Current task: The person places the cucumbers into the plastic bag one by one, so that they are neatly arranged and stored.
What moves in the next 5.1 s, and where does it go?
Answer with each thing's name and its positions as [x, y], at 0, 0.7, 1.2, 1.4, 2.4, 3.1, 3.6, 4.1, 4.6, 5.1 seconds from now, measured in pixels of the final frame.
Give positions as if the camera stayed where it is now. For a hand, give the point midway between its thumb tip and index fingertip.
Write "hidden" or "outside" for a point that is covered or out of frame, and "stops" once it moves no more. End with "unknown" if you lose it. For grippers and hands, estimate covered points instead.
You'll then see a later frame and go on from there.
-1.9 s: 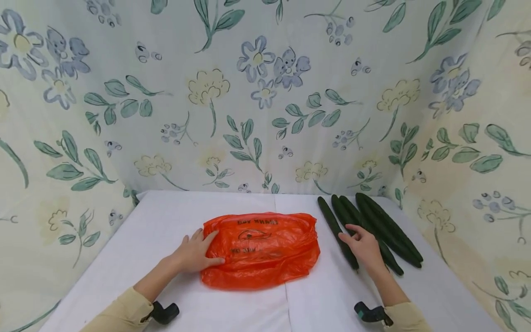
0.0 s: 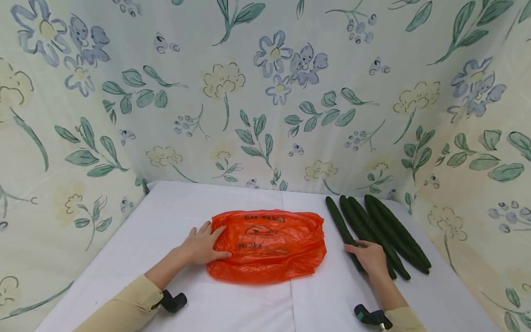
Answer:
slender dark green cucumber: [345, 232] [345, 234] [346, 230] [346, 226] [323, 216] [295, 219] [283, 223] [276, 220] stops
right hand: [357, 245] [358, 245] [360, 240] [360, 237] [341, 225] [317, 224] [303, 225] [294, 222] stops

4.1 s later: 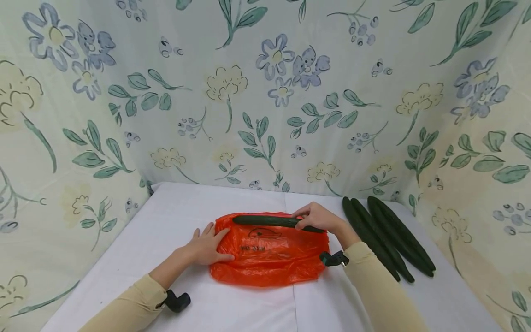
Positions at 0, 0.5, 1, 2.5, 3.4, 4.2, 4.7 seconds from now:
right hand: [297, 223] [292, 223] [293, 226] [297, 223] [311, 220] [354, 226] [374, 236]

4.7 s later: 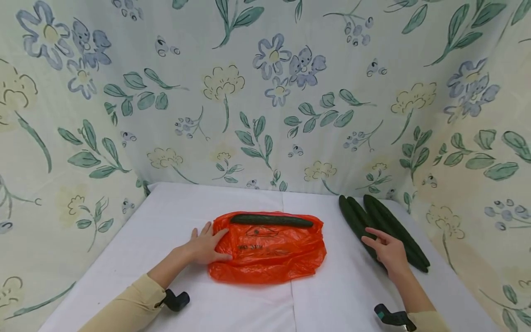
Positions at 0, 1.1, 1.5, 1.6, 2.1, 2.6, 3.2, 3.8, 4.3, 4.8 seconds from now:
right hand: [370, 234] [385, 250] [383, 250] [382, 250] [381, 253] [381, 255] [378, 252] [375, 252] [373, 249] [374, 247]

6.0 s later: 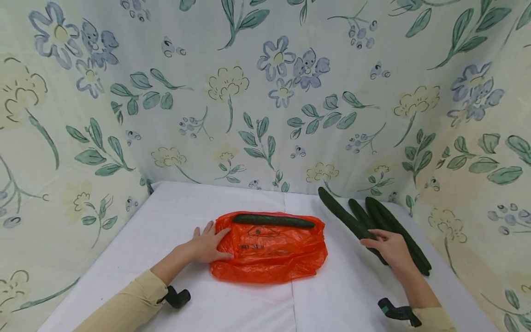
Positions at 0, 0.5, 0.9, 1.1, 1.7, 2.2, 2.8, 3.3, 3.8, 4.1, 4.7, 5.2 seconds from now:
thick dark green cucumber: [352, 224] [336, 220] [320, 217] [314, 218] [289, 225] [280, 228] [275, 228] [273, 228] [268, 226] stops
right hand: [370, 236] [357, 233] [342, 229] [337, 228] [317, 231] [304, 231] [301, 230] [300, 231] [296, 228] stops

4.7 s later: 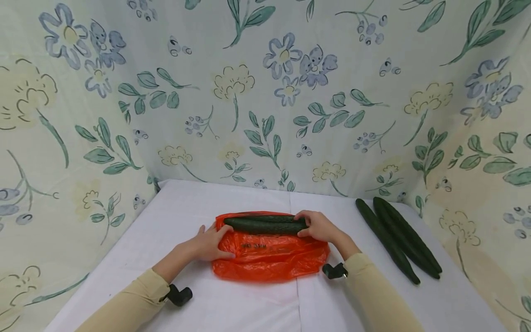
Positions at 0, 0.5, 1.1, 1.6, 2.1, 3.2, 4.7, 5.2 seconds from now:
right hand: [300, 228] [302, 227] [316, 221] [338, 224] [355, 228] [384, 237] [405, 253] [404, 255]

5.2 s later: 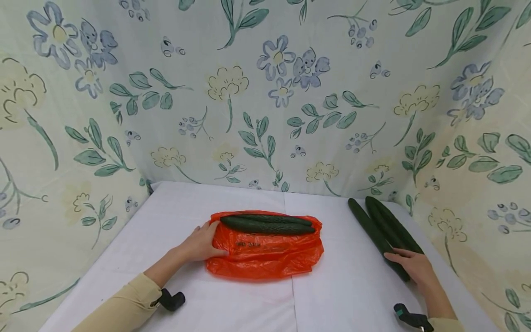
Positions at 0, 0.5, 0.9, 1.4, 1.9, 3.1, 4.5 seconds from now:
long dark green cucumber: [378, 239] [378, 239] [377, 239] [380, 236] [376, 233] [350, 225] [298, 226]
right hand: [396, 252] [397, 254] [396, 255] [398, 249] [395, 247] [369, 237] [324, 234]

